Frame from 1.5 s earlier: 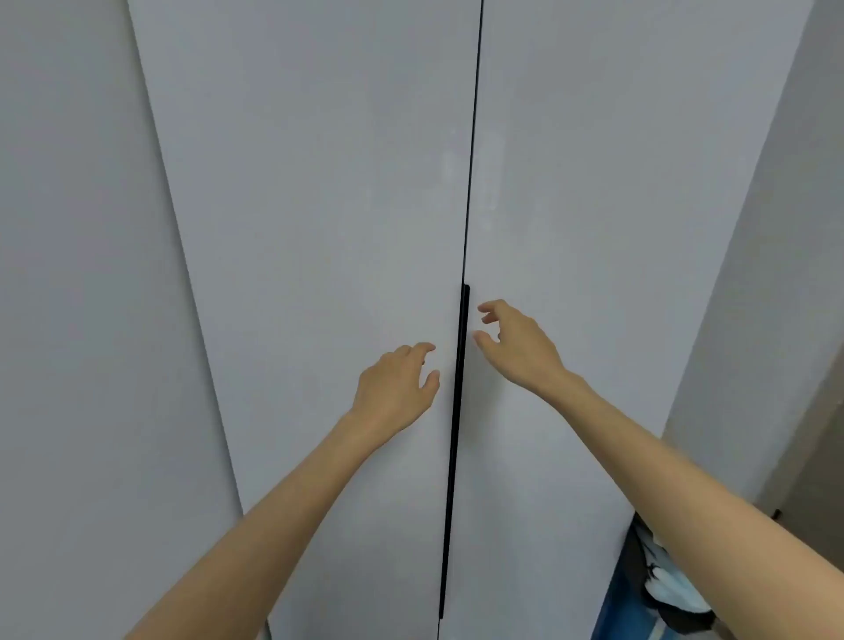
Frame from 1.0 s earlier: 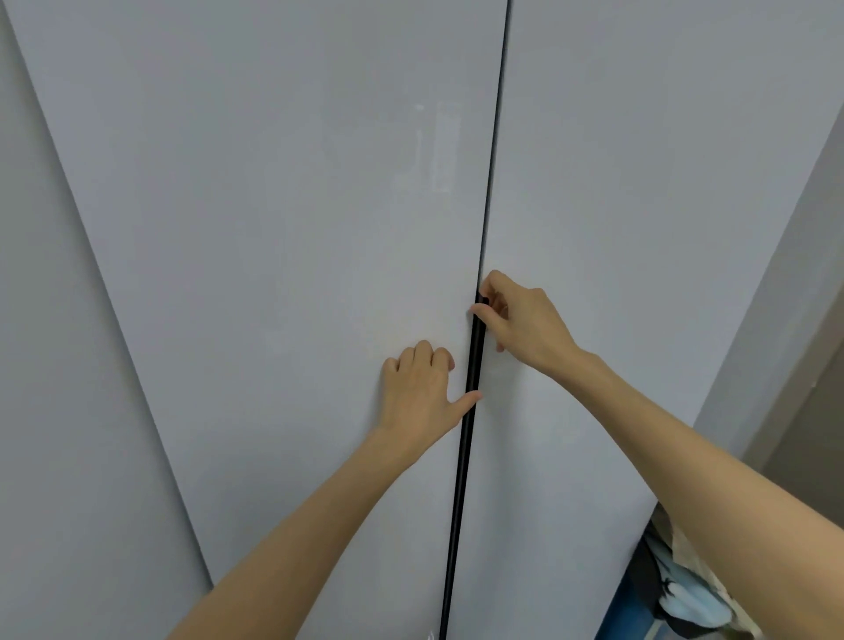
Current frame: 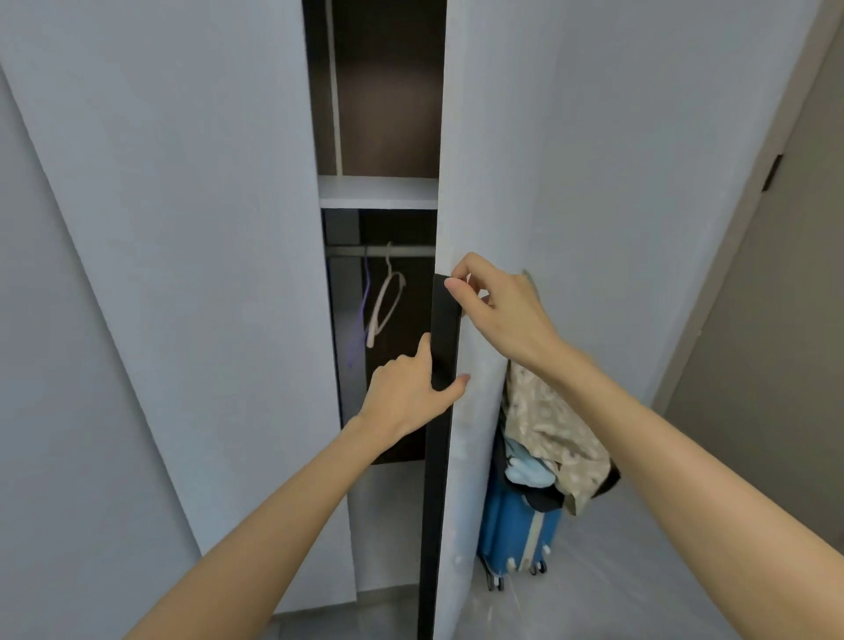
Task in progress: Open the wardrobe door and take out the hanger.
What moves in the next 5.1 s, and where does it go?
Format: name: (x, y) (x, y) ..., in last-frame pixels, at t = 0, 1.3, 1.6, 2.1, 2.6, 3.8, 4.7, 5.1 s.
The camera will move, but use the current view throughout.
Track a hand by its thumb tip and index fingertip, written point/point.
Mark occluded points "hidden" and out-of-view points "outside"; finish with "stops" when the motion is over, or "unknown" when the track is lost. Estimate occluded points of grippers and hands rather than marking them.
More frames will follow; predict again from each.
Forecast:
white wardrobe door with black handle: (477, 323) (589, 271) stops
plain white wardrobe door: (218, 303) (218, 303) (218, 303) (218, 303) (143, 170) outside outside outside
left hand: (465, 371)/(426, 327) (468, 381)/(447, 337) (343, 340)/(297, 290) (309, 286)/(267, 228) (325, 289)/(267, 232) (60, 404)/(2, 347) outside (21, 391)/(20, 340)
right hand: (447, 277)/(453, 289) (533, 316)/(524, 298) (388, 288)/(384, 264) (303, 196)/(314, 177) (296, 190)/(306, 185) outside outside (96, 314)/(84, 289)

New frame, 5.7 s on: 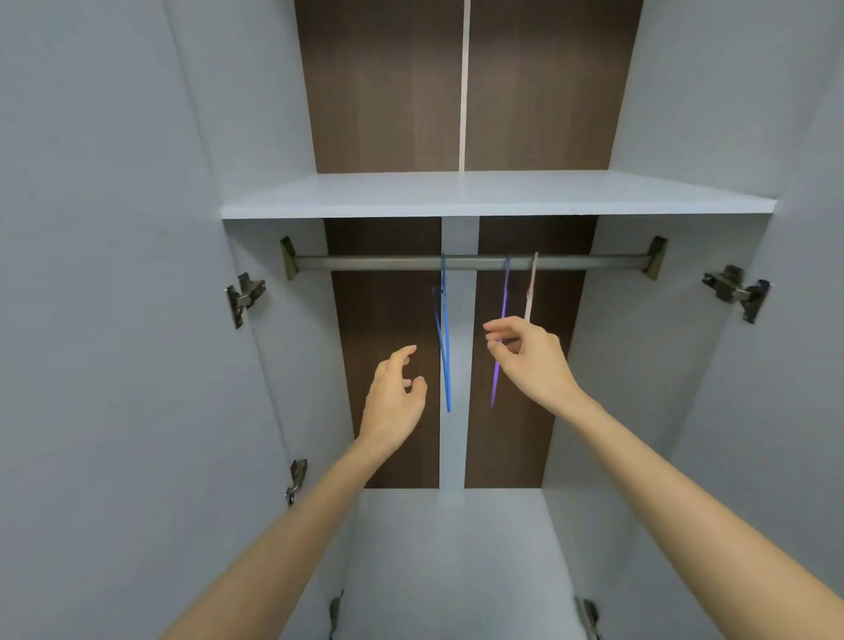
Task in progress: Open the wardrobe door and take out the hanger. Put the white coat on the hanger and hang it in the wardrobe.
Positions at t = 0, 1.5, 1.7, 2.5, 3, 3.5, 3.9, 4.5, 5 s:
blue wire hanger: (444, 343) (508, 414) (557, 527) hidden hidden hidden hidden hidden hidden
left hand: (420, 373)/(413, 342) (470, 387)/(473, 386) (514, 464)/(515, 468) unknown
right hand: (491, 341)/(485, 325) (527, 397)/(513, 386) (579, 497)/(569, 487) unknown

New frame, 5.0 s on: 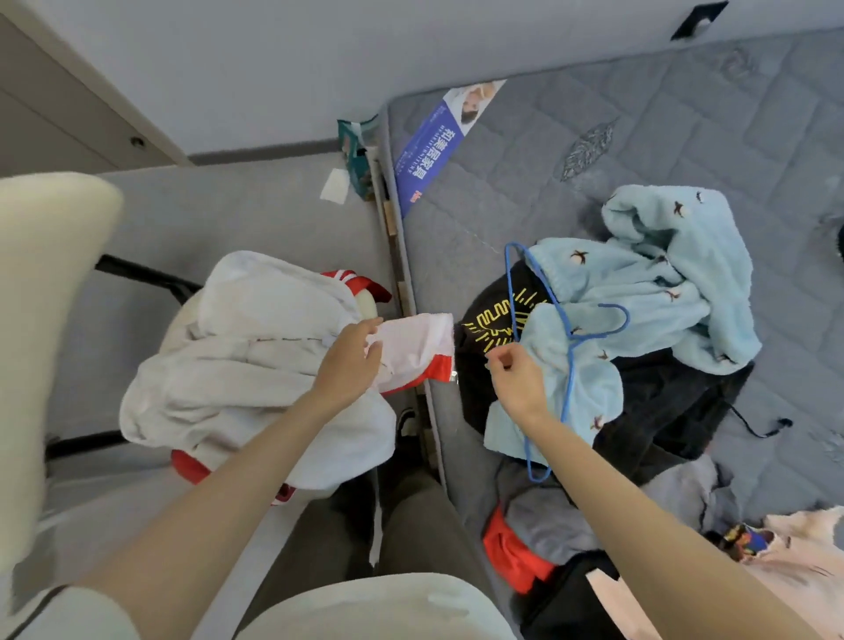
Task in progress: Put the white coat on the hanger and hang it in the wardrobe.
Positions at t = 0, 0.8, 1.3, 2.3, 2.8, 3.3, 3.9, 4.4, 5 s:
white zip jacket with red stripes: (257, 369) (272, 382) (267, 381) (148, 538) outside outside outside outside (229, 484)
left hand: (378, 338)/(380, 314) (210, 362)/(205, 337) (225, 398)/(207, 390) outside unknown
right hand: (494, 354)/(490, 357) (296, 366)/(297, 350) (290, 387)/(290, 368) (238, 431)/(241, 402) unknown

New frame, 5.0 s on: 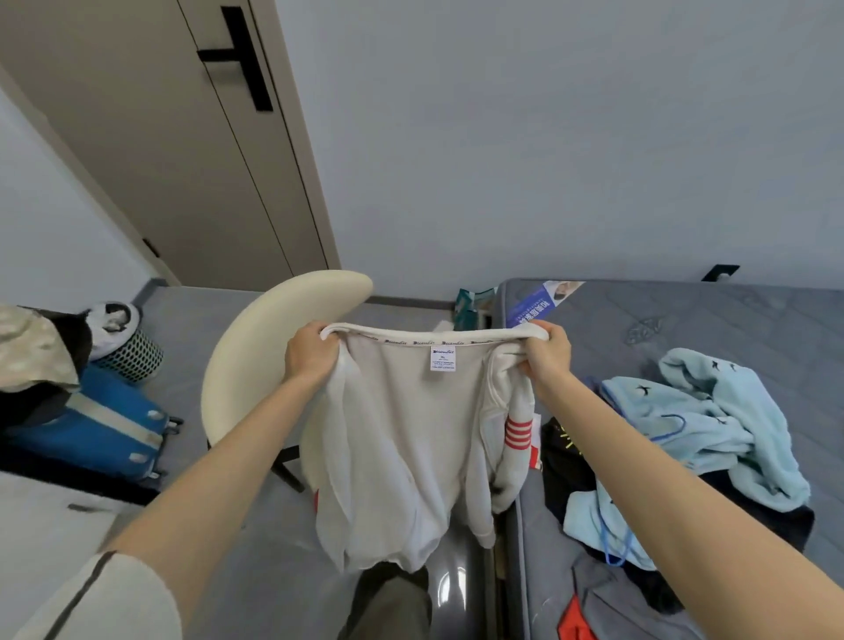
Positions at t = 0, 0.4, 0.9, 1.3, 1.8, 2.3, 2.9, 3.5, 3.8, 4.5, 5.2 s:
blue wire hanger: (633, 455) (633, 455) (633, 455) (633, 455) (625, 445) (509, 376) (443, 388) (451, 381) (436, 382) (413, 388) (417, 390)
white zip jacket with red stripes: (415, 442) (406, 405) (421, 415) (421, 415) (421, 415) (421, 415) (402, 441) (401, 426) (403, 412) (405, 430) (405, 433)
left hand: (325, 335)/(334, 328) (345, 311)/(346, 305) (399, 336)/(403, 326) (488, 373)/(493, 367) (527, 399)/(532, 394) (428, 377)/(425, 368) (365, 393)/(346, 395) (344, 390)/(340, 383) (358, 376)/(357, 364) (398, 423)/(395, 414) (420, 427)/(410, 419)
right hand: (524, 333)/(527, 323) (470, 302)/(476, 296) (486, 351)/(485, 347) (595, 426)/(596, 418) (630, 432)/(626, 436) (521, 344)/(527, 362) (440, 353)/(439, 366) (447, 348)/(452, 359) (429, 350)/(432, 362) (405, 361)/(403, 368) (438, 380)/(446, 383)

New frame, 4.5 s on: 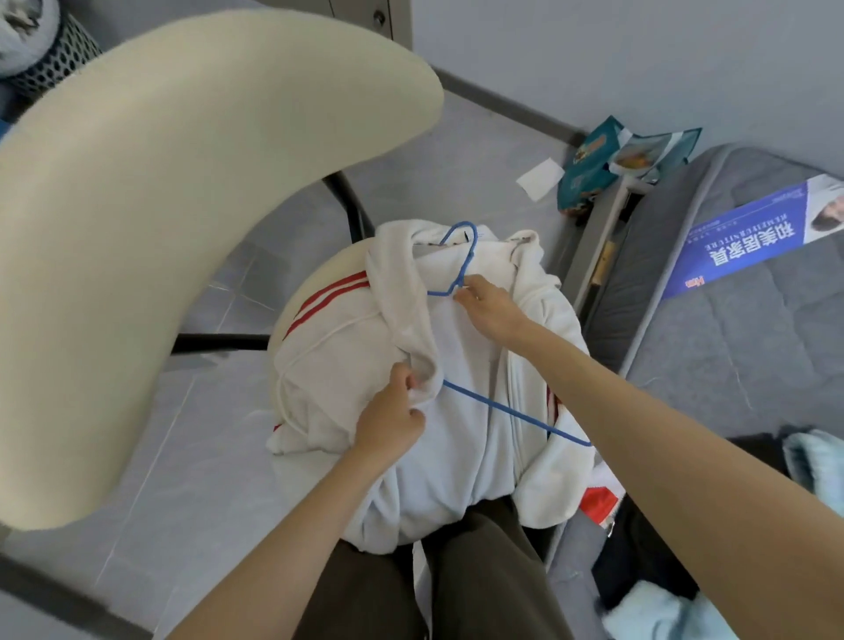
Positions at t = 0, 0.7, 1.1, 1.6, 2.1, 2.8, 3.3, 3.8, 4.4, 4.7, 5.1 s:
blue wire hanger: (462, 337) (473, 352) (478, 321) (484, 288) (465, 273) (421, 310) stops
white zip jacket with red stripes: (429, 383) (431, 383) (450, 386) (462, 385) (451, 383) (424, 393) (401, 456) (420, 408) (426, 432) (428, 432) (424, 415)
left hand: (414, 410)/(414, 390) (448, 425)/(436, 409) (472, 365)/(455, 367) (473, 327)/(461, 326) (469, 326)/(475, 325) (364, 478)/(356, 443) (405, 443)/(419, 397) (368, 503)/(339, 447) (391, 455)/(374, 453) (402, 434)/(372, 385) (383, 489)/(370, 477)
right hand: (463, 291)/(456, 294) (511, 336)/(522, 342) (651, 361)/(648, 362) (676, 314)/(672, 321) (546, 309)/(540, 309) (503, 465)/(518, 440) (438, 441)/(461, 400) (437, 518)/(463, 489) (469, 474)/(480, 497) (480, 463)/(509, 450) (438, 481)/(438, 470)

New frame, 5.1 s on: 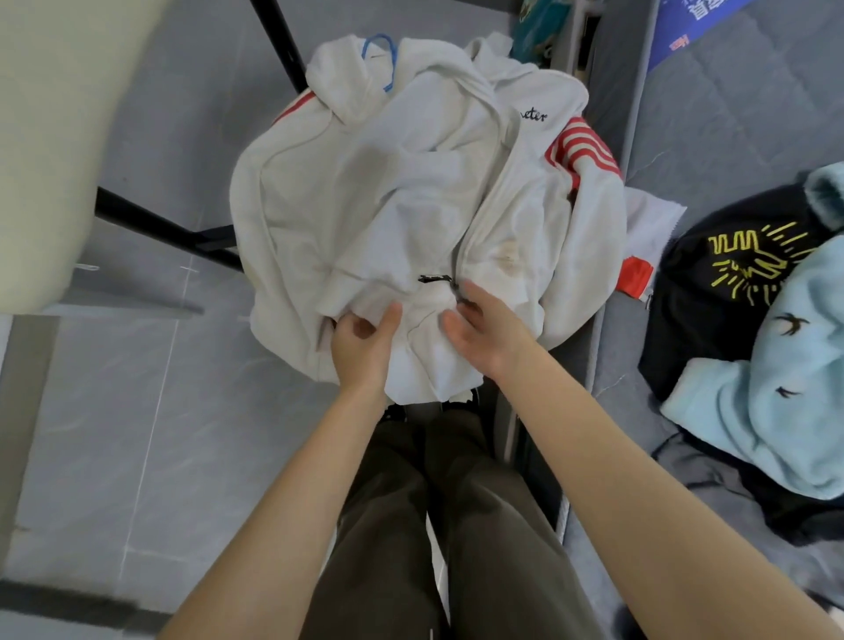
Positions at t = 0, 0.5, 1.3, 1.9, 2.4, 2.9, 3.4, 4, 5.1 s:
left hand: (396, 305)/(378, 303) (394, 305)/(382, 313) (442, 320)/(440, 313) (458, 330)/(455, 326) (467, 330)/(460, 322) (462, 345)/(458, 341) (459, 353)/(439, 367) (452, 365)/(451, 379) (457, 359)/(417, 392)
right hand: (454, 286)/(451, 286) (449, 291)/(456, 295) (475, 335)/(500, 358) (482, 352)/(467, 353) (485, 350)/(469, 347) (476, 347)/(473, 347) (474, 370)/(471, 392) (467, 349)/(478, 372) (478, 284)/(491, 298)

